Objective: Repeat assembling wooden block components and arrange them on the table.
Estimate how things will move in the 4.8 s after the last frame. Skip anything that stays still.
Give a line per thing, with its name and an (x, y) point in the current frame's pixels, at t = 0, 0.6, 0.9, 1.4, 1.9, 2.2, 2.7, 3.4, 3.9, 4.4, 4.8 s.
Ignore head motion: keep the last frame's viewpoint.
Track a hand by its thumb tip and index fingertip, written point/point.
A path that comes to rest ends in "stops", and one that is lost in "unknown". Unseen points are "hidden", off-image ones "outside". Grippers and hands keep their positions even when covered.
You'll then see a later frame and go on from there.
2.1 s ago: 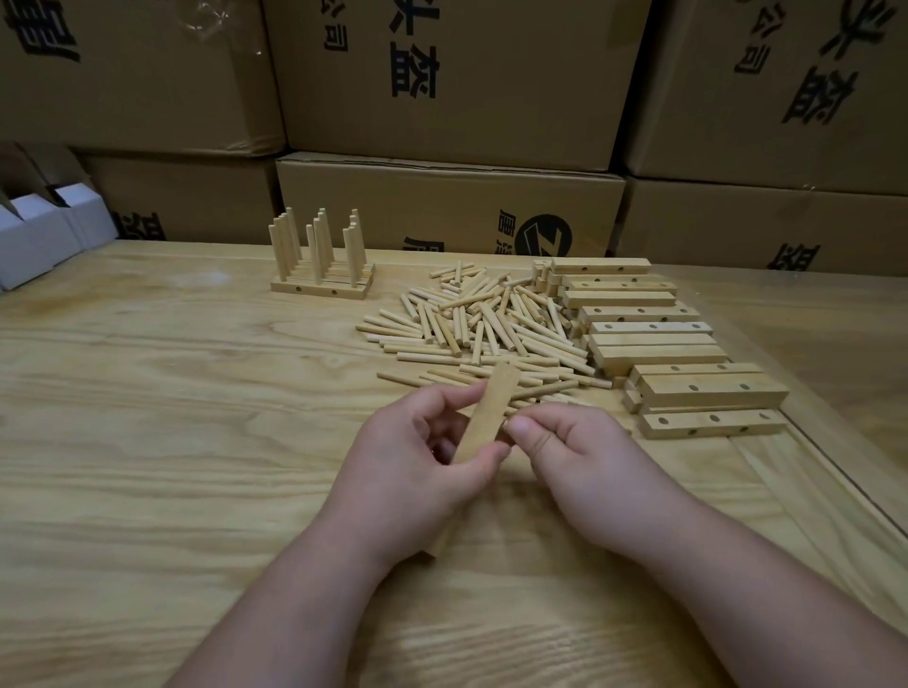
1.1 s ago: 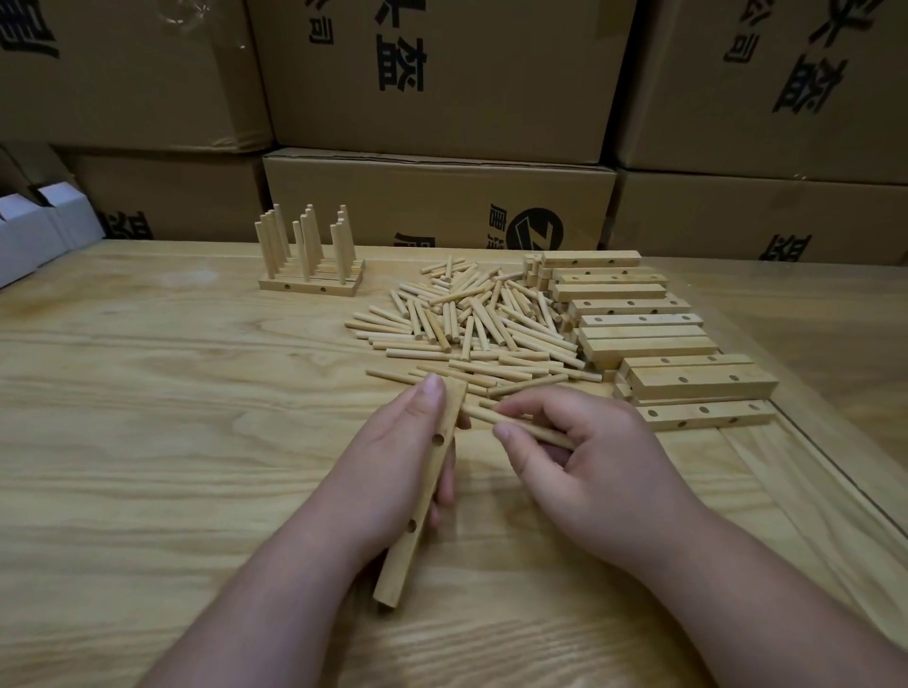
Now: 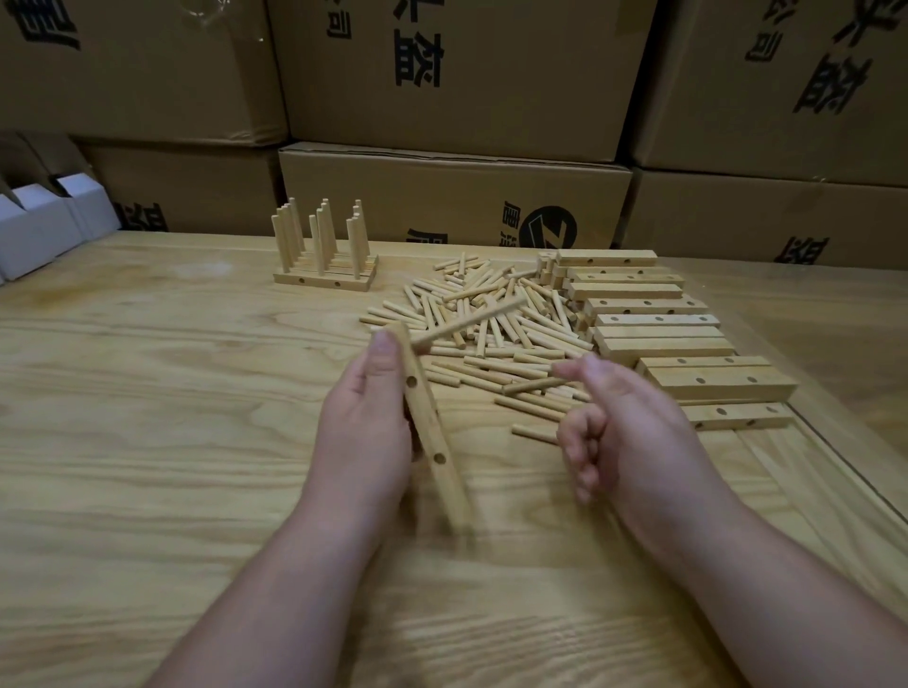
wooden bar with holes: (430, 428) (517, 435) (461, 370) (457, 371) (466, 369) (447, 405) (424, 441) (417, 437) (409, 416) (387, 423) (392, 423)
wooden dowel: (470, 321) (549, 478) (536, 429) (519, 448) (493, 456) (517, 467) (498, 510) (478, 505) (479, 506) (472, 446) (475, 452)
wooden dowel: (546, 437) (546, 437) (546, 437) (546, 437) (546, 437) (546, 437) (548, 437) hidden hidden (545, 525) (570, 462)
left hand: (387, 328)/(441, 355) (521, 410)/(544, 462) (469, 371)/(489, 407) (461, 377)/(472, 424) (473, 373)/(473, 422) (433, 353)/(466, 375) (401, 355)/(451, 370) (377, 354)/(411, 390) (371, 356)/(399, 390) (322, 347)/(363, 366) (329, 345)/(360, 359)
right hand: (592, 361)/(550, 361) (558, 419)/(535, 374) (614, 380)/(558, 374) (510, 457)/(509, 446) (498, 456)/(506, 489) (506, 471)/(493, 455) (554, 430)/(562, 427) (434, 518)/(479, 520) (436, 517)/(481, 523) (538, 505)/(534, 446) (556, 441)/(552, 444)

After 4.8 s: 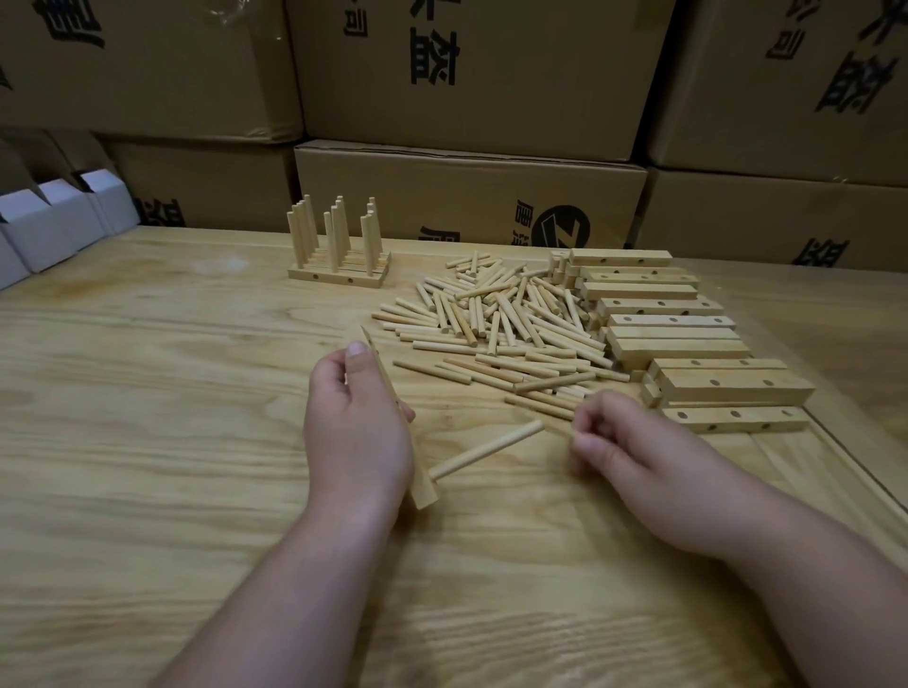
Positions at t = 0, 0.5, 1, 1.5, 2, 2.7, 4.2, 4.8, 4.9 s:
wooden bar with holes: (404, 418) (433, 432) (421, 413) (419, 410) (435, 429) (454, 457) (460, 475) (446, 416) (448, 419)
wooden dowel: (487, 450) (493, 491) (468, 506) (468, 508) (463, 487) (506, 573) (517, 584) (517, 490) (519, 496)
wooden dowel: (582, 461) (509, 534) (481, 551) (478, 547) (685, 372) (545, 410) (521, 402) (515, 335) (519, 338)
left hand: (343, 340)/(374, 354) (382, 350)/(411, 372) (379, 358)/(413, 397) (372, 357)/(407, 398) (405, 348)/(462, 357) (461, 355)/(497, 393) (473, 368)/(500, 421) (426, 348)/(476, 383) (429, 351)/(476, 383)
right hand: (568, 440)/(564, 443) (461, 544)/(488, 479) (443, 528)/(485, 519) (448, 529)/(485, 521) (626, 351)/(604, 361) (536, 417)/(530, 407) (524, 398)/(514, 413) (574, 405)/(564, 398) (560, 414)/(560, 411)

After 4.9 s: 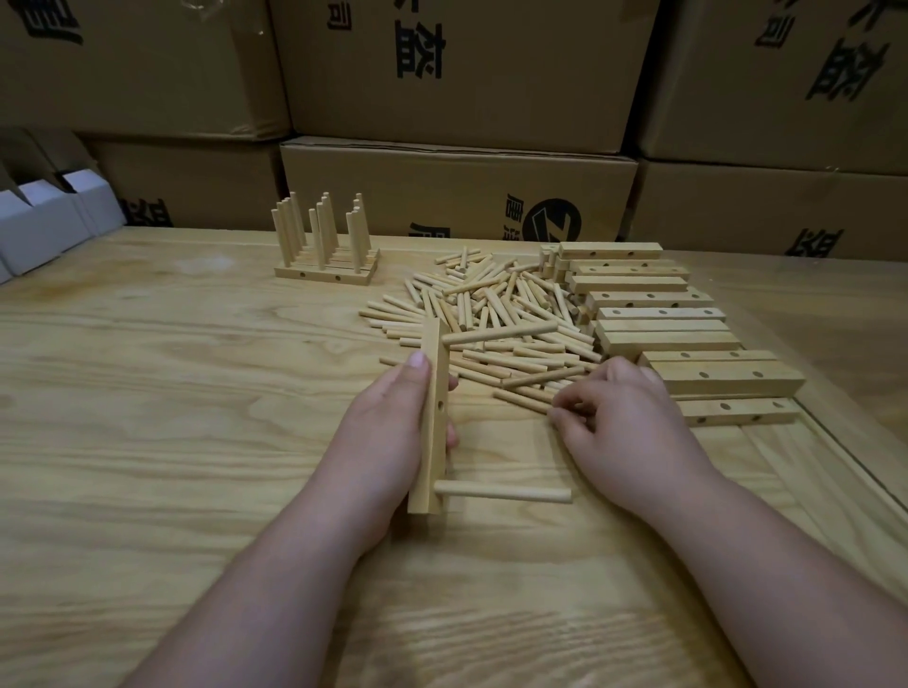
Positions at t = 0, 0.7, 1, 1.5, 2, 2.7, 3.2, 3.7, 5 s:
wooden bar with holes: (431, 416) (433, 418) (436, 421) (449, 429) (444, 419) (442, 422) (424, 406) (431, 441) hidden
wooden dowel: (504, 492) (503, 496) (503, 507) (502, 523) (495, 516) (493, 523) (484, 462) (340, 372) hidden
wooden dowel: (501, 332) (506, 341) (514, 348) (521, 369) (519, 358) (520, 365) (469, 300) (505, 341) hidden
wooden dowel: (536, 406) (492, 414) (494, 419) (493, 432) (483, 424) (479, 428) (473, 365) (433, 349) hidden
left hand: (410, 346)/(459, 379) (413, 348)/(456, 382) (423, 348)/(456, 382) (447, 359)/(462, 390) (443, 351)/(462, 388) (433, 351)/(455, 394) (399, 339)/(460, 375) (449, 378)/(498, 408) unknown
right hand: (548, 409)/(548, 405) (509, 423)/(494, 417) (500, 423)/(494, 432) (498, 436)/(490, 454) (499, 422)/(497, 452) (491, 427)/(488, 453) (583, 358)/(531, 359) (498, 419)/(478, 378) unknown

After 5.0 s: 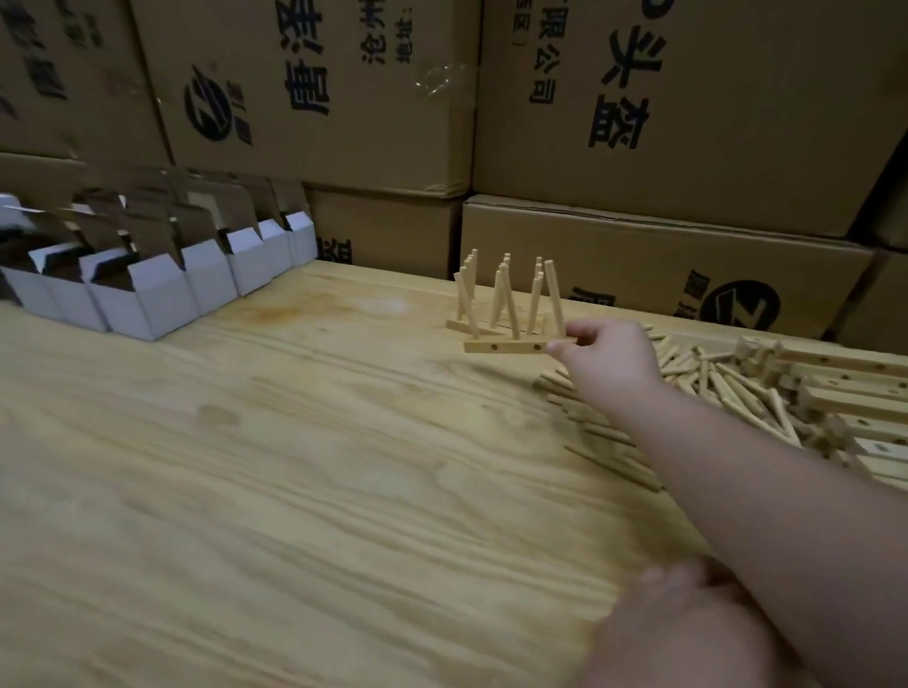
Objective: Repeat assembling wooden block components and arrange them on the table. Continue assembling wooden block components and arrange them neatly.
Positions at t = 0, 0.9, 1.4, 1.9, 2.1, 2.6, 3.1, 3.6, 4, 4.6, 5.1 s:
wooden dowel: outside outside outside outside outside outside (879, 679) (872, 674) (824, 629) (846, 569) (868, 555)
wooden bar with holes: outside outside outside outside outside outside outside outside (802, 633) outside outside

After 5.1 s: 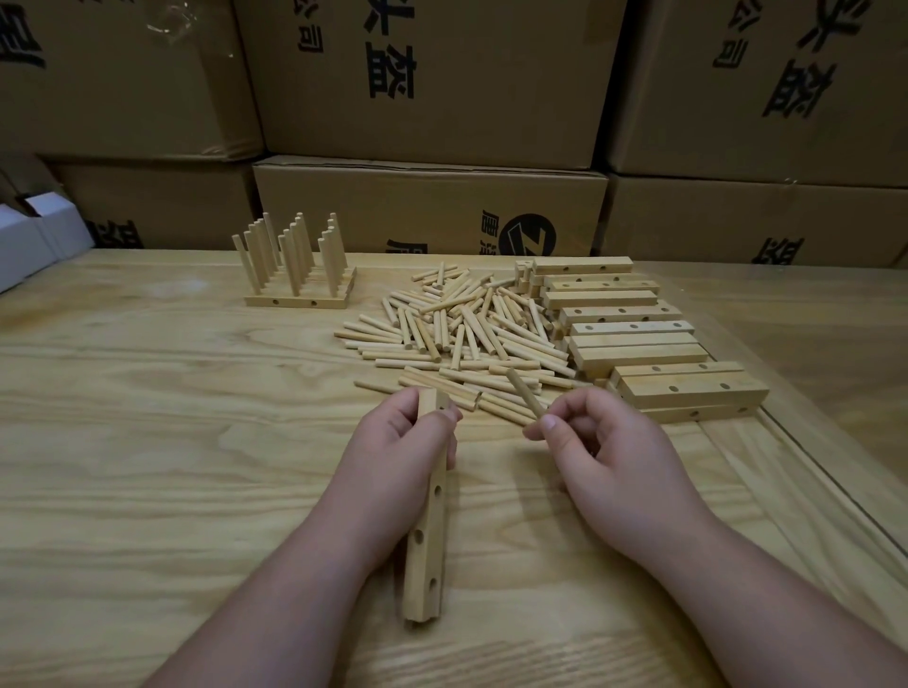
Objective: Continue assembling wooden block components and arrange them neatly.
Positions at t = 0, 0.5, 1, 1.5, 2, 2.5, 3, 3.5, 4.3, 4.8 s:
wooden dowel: (532, 401) (516, 410) (513, 416) (524, 440) (540, 422) (447, 330) (437, 330) (471, 338) (500, 365) (503, 368)
wooden bar with holes: (427, 505) (433, 500) (431, 501) (450, 523) (462, 499) (430, 442) (430, 443) (426, 440) (437, 451) (439, 454)
wooden dowel: (508, 416) (508, 416) hidden hidden hidden (518, 428) (529, 429) (486, 424) (494, 437) (491, 440)
wooden dowel: (514, 406) (514, 406) (514, 406) (514, 406) (514, 406) (514, 406) (555, 428) (534, 405) (556, 415) (545, 435)
left hand: (454, 415)/(455, 431) (428, 398)/(451, 423) (429, 385)/(462, 411) (455, 388)/(477, 445) (463, 414)/(506, 386) (406, 375)/(462, 381) (399, 374)/(454, 374) (408, 362)/(460, 360) (422, 370)/(447, 373) (424, 373)/(453, 389)
right hand: (543, 421)/(544, 428) (534, 434)/(533, 433) (533, 430)/(516, 405) (504, 449)/(503, 432) (523, 423)/(532, 385) (542, 439)/(542, 436) (560, 434)/(553, 426) (548, 426)/(525, 410) (534, 420)/(554, 456) (517, 444)/(502, 434)

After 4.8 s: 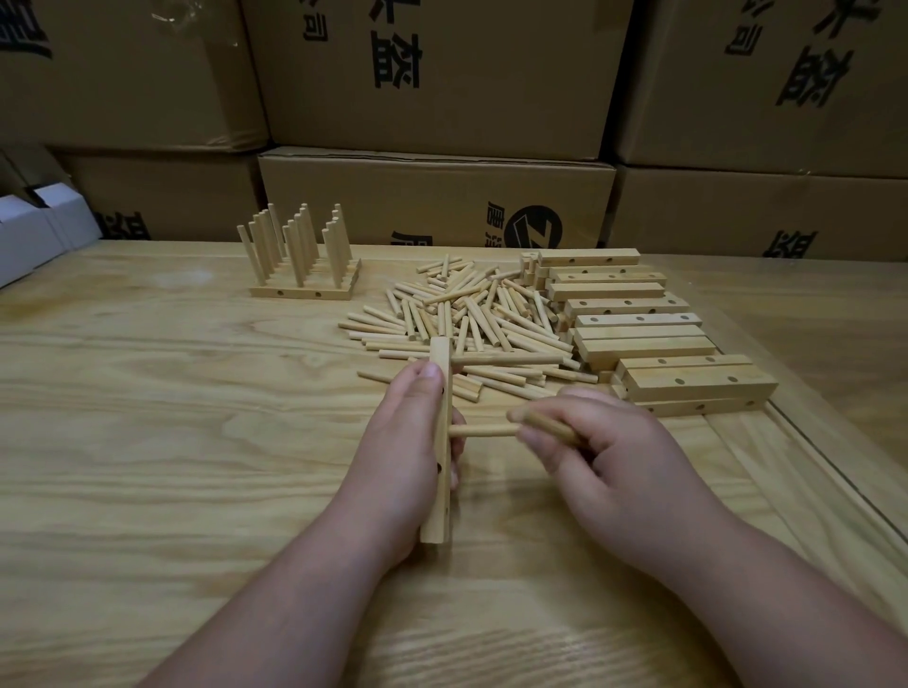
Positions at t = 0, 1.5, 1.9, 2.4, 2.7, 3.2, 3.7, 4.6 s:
wooden dowel: (506, 357) (462, 306) (452, 300) (474, 314) (473, 313) (475, 314) (469, 312) (495, 325)
wooden bar with holes: (440, 440) (425, 405) (421, 402) (420, 399) (418, 399) (420, 401) (417, 397) (433, 396)
wooden dowel: (494, 430) (472, 365) (465, 361) (486, 377) (485, 377) (488, 379) (482, 377) (503, 396)
wooden dowel: (548, 424) (590, 421) (524, 434) (497, 453) (495, 459) (499, 473) (471, 465) (464, 478)
left hand: (427, 362)/(456, 378) (406, 365)/(456, 384) (400, 360)/(450, 373) (401, 357)/(452, 369) (399, 356)/(450, 367) (401, 357)/(455, 369) (396, 357)/(452, 373) (412, 363)/(456, 381)
right hand: (520, 434)/(505, 424) (552, 427)/(575, 357) (555, 417)/(554, 437) (494, 465)/(487, 450) (492, 470)/(487, 463) (492, 481)/(484, 478) (482, 464)/(474, 471) (465, 477)/(450, 475)

